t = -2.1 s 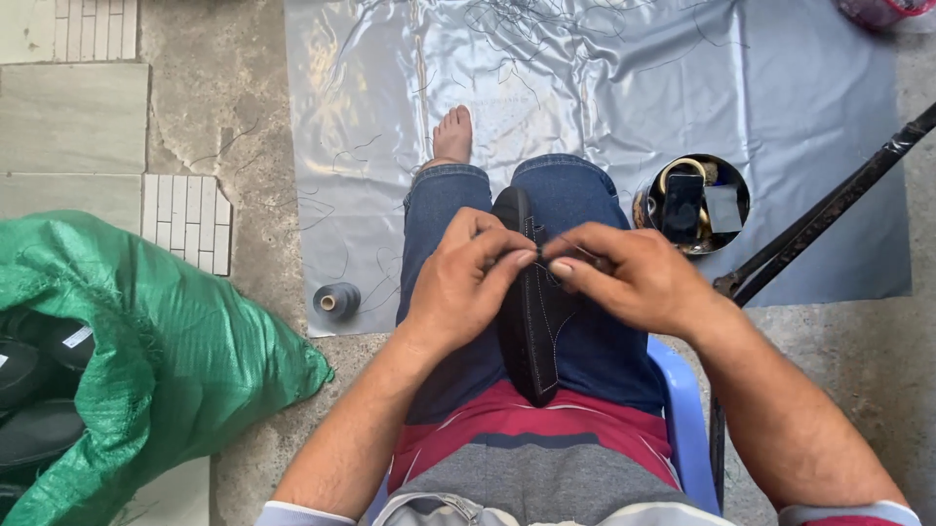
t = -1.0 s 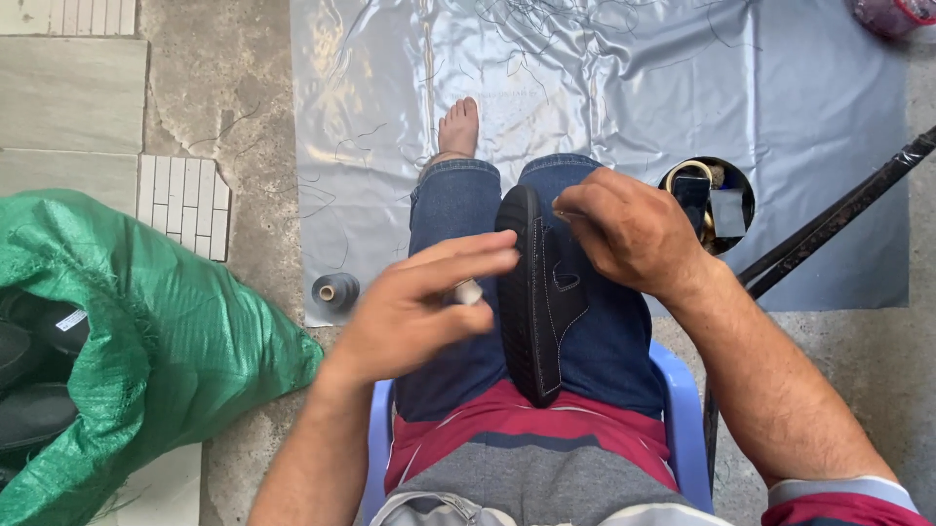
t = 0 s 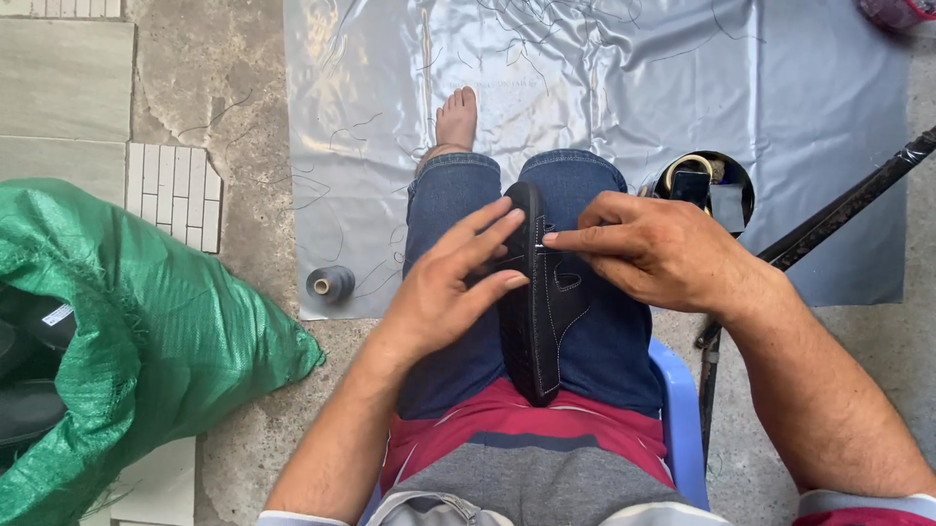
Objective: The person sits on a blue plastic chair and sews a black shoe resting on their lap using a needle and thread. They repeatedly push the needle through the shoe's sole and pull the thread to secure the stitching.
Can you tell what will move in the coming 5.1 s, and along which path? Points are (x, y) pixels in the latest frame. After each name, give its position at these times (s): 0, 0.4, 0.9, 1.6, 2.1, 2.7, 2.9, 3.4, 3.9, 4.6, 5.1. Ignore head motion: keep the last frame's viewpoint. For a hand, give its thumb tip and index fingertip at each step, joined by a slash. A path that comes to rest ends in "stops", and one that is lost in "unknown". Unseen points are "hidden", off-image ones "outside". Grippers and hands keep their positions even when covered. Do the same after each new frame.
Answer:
sewing awl needle: (550, 245) (549, 244) (545, 245) (541, 242) (539, 244) (549, 243) (595, 223) (600, 248) (601, 225) (604, 194) (599, 266)
gray stitching thread: (538, 253) hidden hidden hidden (504, 278) (533, 246) (566, 241) (549, 245) (547, 249) (557, 219) (553, 247)
left hand: (517, 280)/(520, 217) (523, 278)/(524, 218) (527, 273)/(526, 218) (532, 272)/(508, 203) (502, 284)/(512, 275) (498, 248)/(537, 218) (545, 270)/(547, 219) (537, 246)/(538, 237) (520, 280)/(525, 243) (535, 296)/(520, 227) (526, 300)/(498, 228)
right hand: (589, 256)/(544, 239) (596, 254)/(544, 241) (572, 249)/(541, 239) (558, 251)/(543, 241) (556, 251)/(542, 245) (596, 271)/(552, 247) (645, 247)/(593, 213) (558, 253)/(551, 256) (560, 262)/(568, 253) (581, 201)/(577, 210) (577, 268)/(579, 264)

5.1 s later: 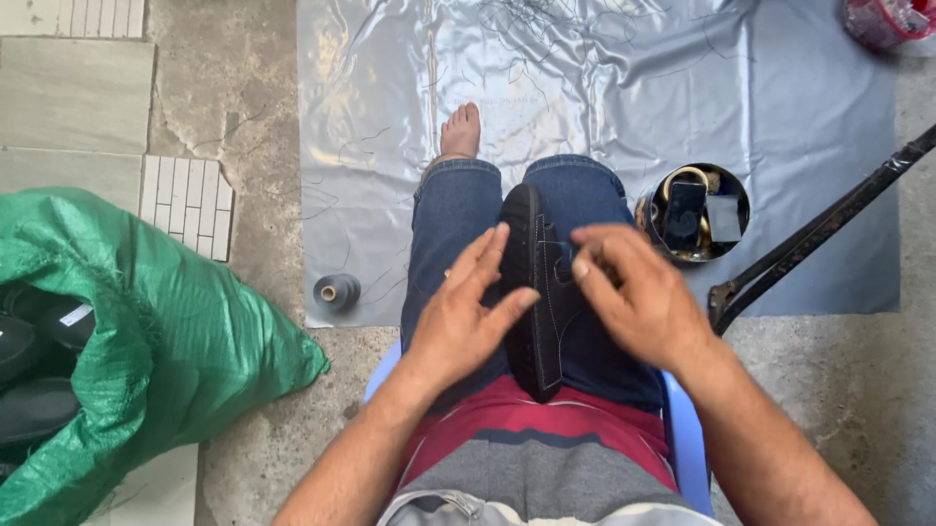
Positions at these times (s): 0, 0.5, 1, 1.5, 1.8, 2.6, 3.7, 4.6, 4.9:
sewing awl needle: (600, 263) (582, 289) (573, 292) (630, 249) (541, 258) (543, 250) (553, 251) stops
gray stitching thread: (556, 245) (537, 285) (534, 281) (527, 266) hidden hidden hidden hidden (531, 251)
left hand: (530, 295)/(503, 228) (527, 305)/(507, 258) (520, 307)/(495, 257) (376, 259)/(371, 231) (523, 284)/(528, 226) (522, 274)/(528, 221) (547, 274)/(537, 208) (517, 265)/(528, 252) (525, 271)/(533, 230)
right hand: (578, 265)/(580, 262) (563, 303)/(557, 303) (556, 309)/(548, 307) (635, 273)/(600, 229) (578, 272)/(541, 252) (596, 261)/(539, 243) (572, 257)/(559, 252) (573, 261)/(555, 247) (569, 263)/(551, 246)

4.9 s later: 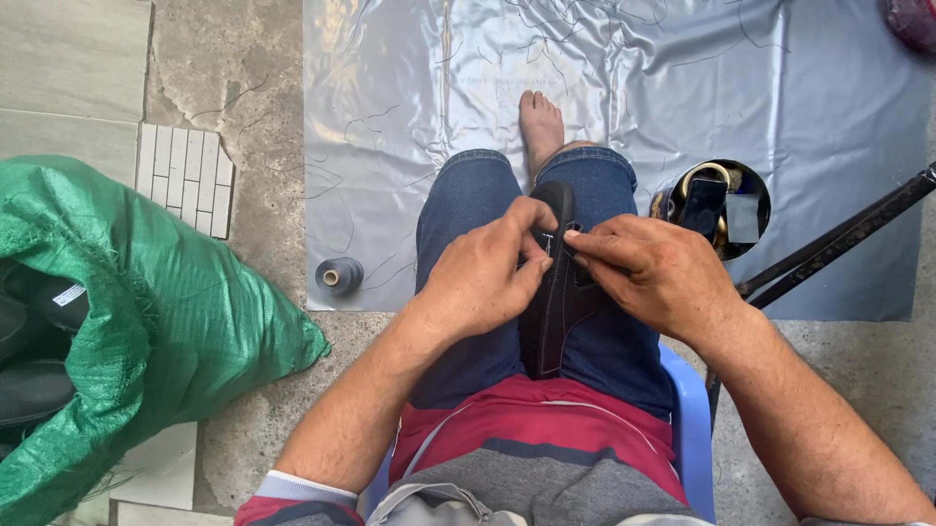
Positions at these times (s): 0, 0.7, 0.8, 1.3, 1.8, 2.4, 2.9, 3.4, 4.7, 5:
sewing awl needle: (566, 241) (625, 260) (637, 261) (638, 217) (639, 172) (652, 183) (591, 233) (569, 236) stops
gray stitching thread: (548, 245) (597, 253) (592, 263) (562, 265) (585, 227) (575, 237) (573, 245) (573, 245) (544, 240) (537, 254)
left hand: (539, 265)/(550, 222) (576, 260)/(582, 244) (570, 258)/(577, 246) (542, 282)/(550, 277) (452, 311)/(482, 332) (528, 250)/(547, 229) (459, 223)/(462, 194) (547, 257)/(558, 206) (536, 256)/(540, 234) (510, 289)/(513, 278)
right hand: (585, 258)/(567, 240) (635, 282)/(612, 215) (600, 274)/(598, 205) (573, 275)/(579, 267) (607, 204)/(601, 205) (608, 216)/(608, 225) (638, 257)/(596, 230) (617, 250)/(566, 226) (591, 252)/(580, 236) (587, 248)/(578, 239)

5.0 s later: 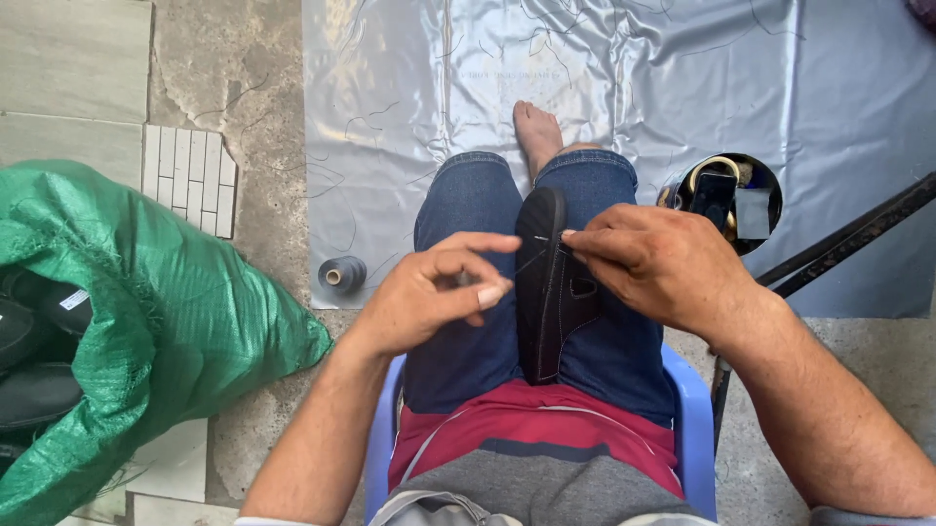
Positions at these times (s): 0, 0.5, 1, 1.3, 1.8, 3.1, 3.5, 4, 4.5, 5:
sewing awl needle: (560, 241) (560, 239) (560, 242) (626, 210) (640, 252) hidden (610, 234) (568, 231) stops
gray stitching thread: (526, 264) (541, 243) (539, 243) (594, 227) (584, 242) (559, 230) (559, 245) (581, 248) stops
left hand: (501, 297)/(505, 285) (529, 261)/(551, 220) (523, 251)/(566, 200) (529, 243)/(570, 215) (557, 240)/(562, 231) (530, 264)/(531, 231) (476, 255)/(494, 261) (537, 269)/(540, 204) (544, 268)/(550, 210) (552, 269)/(555, 213)
right hand: (582, 254)/(573, 244) (580, 253)/(565, 241) (584, 255)/(562, 234) (671, 247)/(626, 202) (601, 264)/(586, 193) (579, 223)/(573, 218) (594, 259)/(591, 234) (615, 236)/(567, 226) (620, 232)/(571, 228) (609, 234)/(574, 232)

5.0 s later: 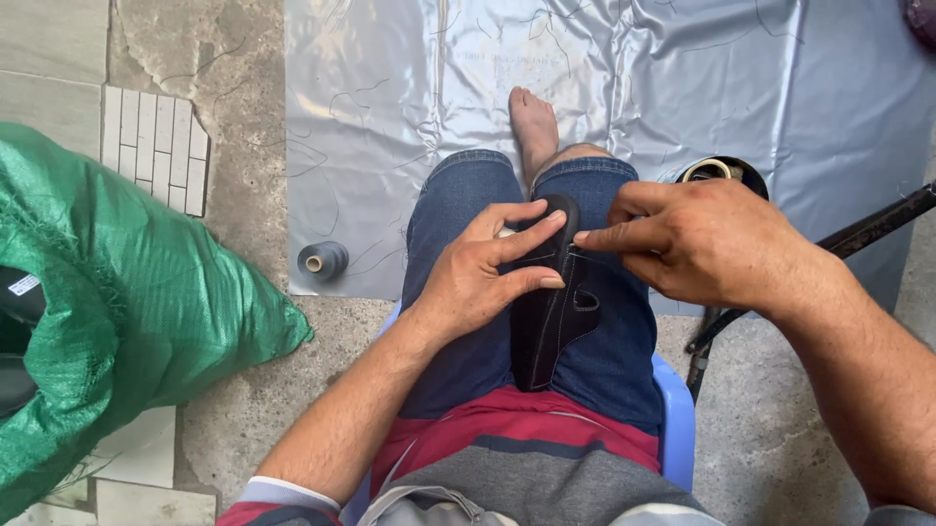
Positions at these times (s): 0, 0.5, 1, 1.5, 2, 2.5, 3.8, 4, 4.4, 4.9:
black sandal: (548, 295) (547, 296) (547, 297) (547, 295) (555, 298) (557, 300) stops
sewing awl needle: (576, 248) (578, 250) (573, 253) (565, 248) (570, 250) (570, 248) (652, 264) (649, 261) (643, 257) (636, 252)
gray stitching thread: (586, 262) (586, 262) (586, 262) (567, 267) (544, 275) (558, 258) (597, 258) (575, 262) (544, 263) (577, 248)
left hand: (555, 280)/(561, 223) (555, 284)/(566, 225) (552, 286)/(562, 229) (549, 279)/(534, 200) (510, 285)/(518, 281) (548, 274)/(556, 243) (569, 281)/(581, 266) (543, 284)/(561, 249) (516, 284)/(525, 287) (547, 294)/(543, 224)
right hand: (616, 248)/(580, 243) (620, 245)/(588, 245) (602, 242)/(583, 248) (589, 248)/(576, 240) (604, 264)/(577, 243) (597, 263)/(573, 240) (611, 249)/(616, 280) (587, 276)/(586, 261) (589, 240)/(579, 237) (593, 245)/(595, 234)

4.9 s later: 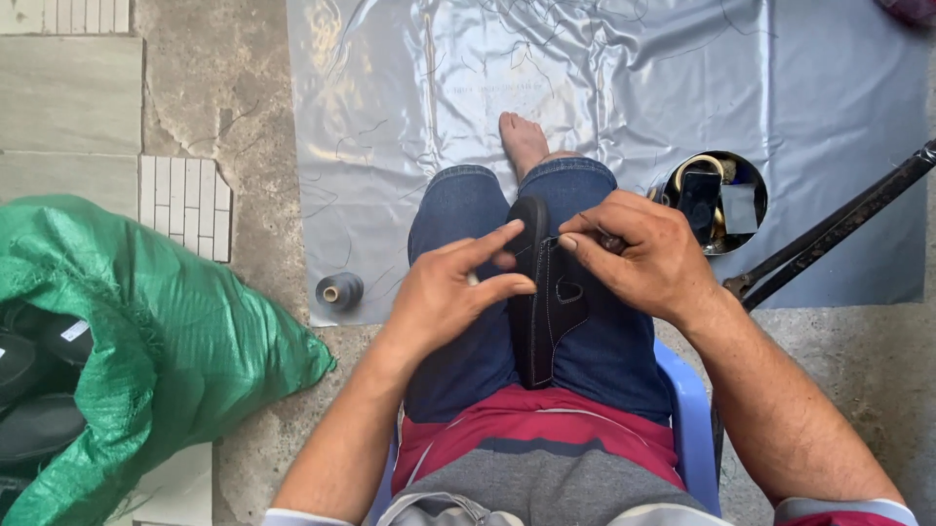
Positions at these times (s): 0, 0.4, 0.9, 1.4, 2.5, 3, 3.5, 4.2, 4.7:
sewing awl needle: (605, 240) (613, 237) (623, 232) (555, 249) (550, 252) (545, 244) (546, 246) (608, 237) (583, 208)
gray stitching thread: (548, 241) (540, 234) (523, 244) (524, 246) hidden hidden (527, 250) (574, 240) (559, 235)
left hand: (529, 288)/(519, 224) (520, 252)/(517, 224) (451, 246)/(469, 249) (505, 275)/(515, 217) (535, 277)/(535, 211) (516, 263)/(517, 233) (517, 266)/(526, 255) (511, 258)/(549, 217) (561, 256)/(537, 221)
right hand: (566, 238)/(565, 228) (557, 234)/(557, 227) (572, 227)/(569, 205) (591, 270)/(555, 247) (576, 265)/(554, 252) (567, 259)/(554, 244) (567, 257)/(554, 249) (655, 266)/(607, 229) (629, 234)/(581, 199)

